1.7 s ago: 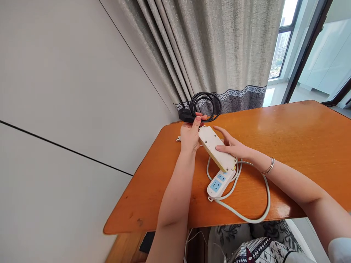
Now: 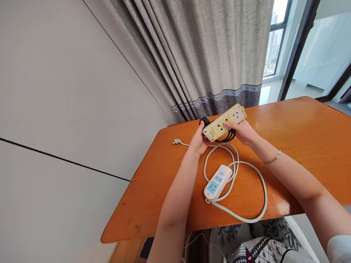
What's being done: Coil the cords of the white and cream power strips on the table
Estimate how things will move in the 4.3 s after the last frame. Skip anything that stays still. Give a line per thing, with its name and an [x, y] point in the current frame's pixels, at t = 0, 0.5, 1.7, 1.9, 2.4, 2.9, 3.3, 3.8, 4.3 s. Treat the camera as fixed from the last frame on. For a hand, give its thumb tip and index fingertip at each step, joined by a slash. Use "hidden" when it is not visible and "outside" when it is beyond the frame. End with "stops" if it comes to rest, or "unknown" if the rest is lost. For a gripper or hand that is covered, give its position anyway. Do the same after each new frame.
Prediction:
cream power strip with black cord: [224, 123] [228, 117] [221, 122] [219, 123] [220, 123] [220, 123] [232, 116] [282, 113] hidden
left hand: [203, 119]/[212, 125] [222, 129]/[218, 123] [195, 123]/[208, 128] [194, 123]/[205, 129] [202, 126]/[207, 127] [202, 126]/[208, 125] [205, 126]/[214, 125] [221, 134]/[224, 134] [228, 144]/[229, 143]
right hand: [224, 122]/[223, 118] [230, 114]/[234, 110] [225, 119]/[226, 120] [223, 121]/[224, 121] [224, 122]/[224, 122] [225, 121]/[225, 120] [234, 115]/[236, 114] [280, 113]/[284, 111] unknown

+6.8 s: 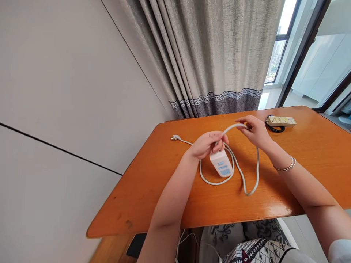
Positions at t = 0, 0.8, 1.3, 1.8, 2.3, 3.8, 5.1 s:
white power strip with blue sockets and white cord: [221, 163] [215, 148] [212, 146] [226, 178] [223, 179] [215, 166] [227, 180]
left hand: [224, 132]/[226, 144] [225, 130]/[226, 127] [222, 129]/[225, 130] [224, 132]/[219, 148] [203, 118]/[206, 140] [222, 132]/[217, 145] [230, 129]/[233, 139]
right hand: [238, 128]/[235, 124] [221, 156]/[218, 148] [234, 138]/[228, 133] [244, 126]/[229, 126] [238, 125]/[230, 134] [233, 146]/[224, 139] [235, 129]/[239, 139]

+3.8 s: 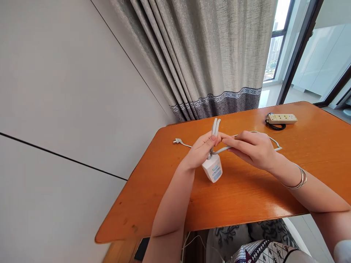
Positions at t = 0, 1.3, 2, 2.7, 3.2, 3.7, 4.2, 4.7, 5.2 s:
white power strip with blue sockets and white cord: [213, 169] [227, 181] [222, 193] [221, 188] [224, 183] [218, 168] [216, 175] [215, 185] [215, 202]
left hand: [218, 135]/[216, 148] [228, 130]/[232, 140] [207, 138]/[208, 154] [199, 141]/[201, 153] [197, 141]/[202, 155] [186, 143]/[198, 151] [198, 152]/[206, 160] [207, 161]/[217, 171] [219, 159]/[228, 176]
right hand: [231, 147]/[221, 141] [233, 130]/[238, 139] [228, 138]/[231, 143] [224, 139]/[227, 152] [223, 139]/[218, 149] [232, 161]/[225, 156] [220, 167]/[228, 169] [224, 185]/[214, 175] [231, 172]/[227, 165]

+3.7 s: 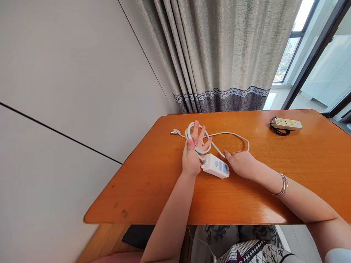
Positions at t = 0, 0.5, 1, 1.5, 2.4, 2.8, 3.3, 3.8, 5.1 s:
white power strip with blue sockets and white cord: [216, 167] [215, 175] [214, 186] [213, 205] [220, 189] [211, 171] [208, 165] [196, 157] [215, 213]
left hand: [188, 136]/[199, 147] [200, 148]/[207, 157] [209, 160]/[217, 170] [222, 159]/[229, 178] [187, 137]/[192, 151] [161, 136]/[173, 146] [148, 141]/[166, 149] [128, 148]/[147, 151] [209, 162]/[217, 181]
right hand: [231, 161]/[225, 154] [220, 167]/[228, 170] [223, 186]/[214, 176] [233, 176]/[229, 167] [221, 150]/[215, 141] [219, 158]/[212, 138] [222, 150]/[212, 141] [227, 146]/[217, 134] [231, 152]/[220, 144]

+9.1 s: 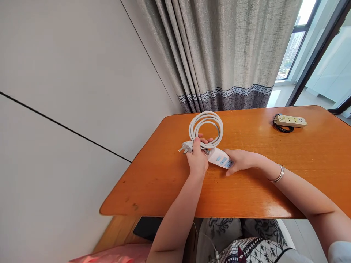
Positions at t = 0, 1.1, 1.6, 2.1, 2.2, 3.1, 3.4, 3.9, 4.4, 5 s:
white power strip with blue sockets and white cord: [220, 159] [234, 142] [232, 144] [232, 146] [232, 146] hidden hidden [311, 148] [316, 150] [316, 150]
left hand: [198, 134]/[200, 137] [219, 141]/[219, 143] [221, 139]/[221, 142] [223, 141]/[227, 142] [223, 141]/[226, 141] [230, 148]/[225, 141] [233, 151]/[228, 143] [234, 152]/[228, 144] [234, 153]/[228, 144] [236, 156]/[234, 148]
right hand: [225, 175]/[222, 159] [239, 131]/[237, 117] [235, 136]/[233, 135] [233, 136]/[230, 138] [232, 137]/[230, 138] unknown

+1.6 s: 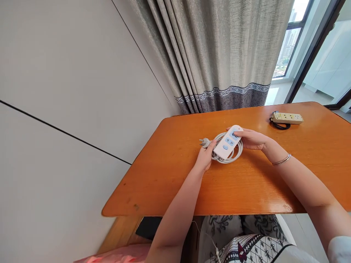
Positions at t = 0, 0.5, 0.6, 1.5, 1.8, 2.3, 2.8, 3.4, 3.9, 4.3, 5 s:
white power strip with blue sockets and white cord: [228, 142] [229, 145] [228, 145] hidden hidden [306, 143] [311, 146] stops
left hand: [218, 138]/[219, 141] [220, 140]/[224, 141] [219, 140]/[223, 140] [228, 147]/[222, 140] [230, 150]/[225, 142] [231, 151]/[226, 143] [232, 152]/[226, 143] [234, 155]/[232, 147] [238, 166]/[239, 167] [239, 168]/[240, 171] [238, 168]/[239, 170]

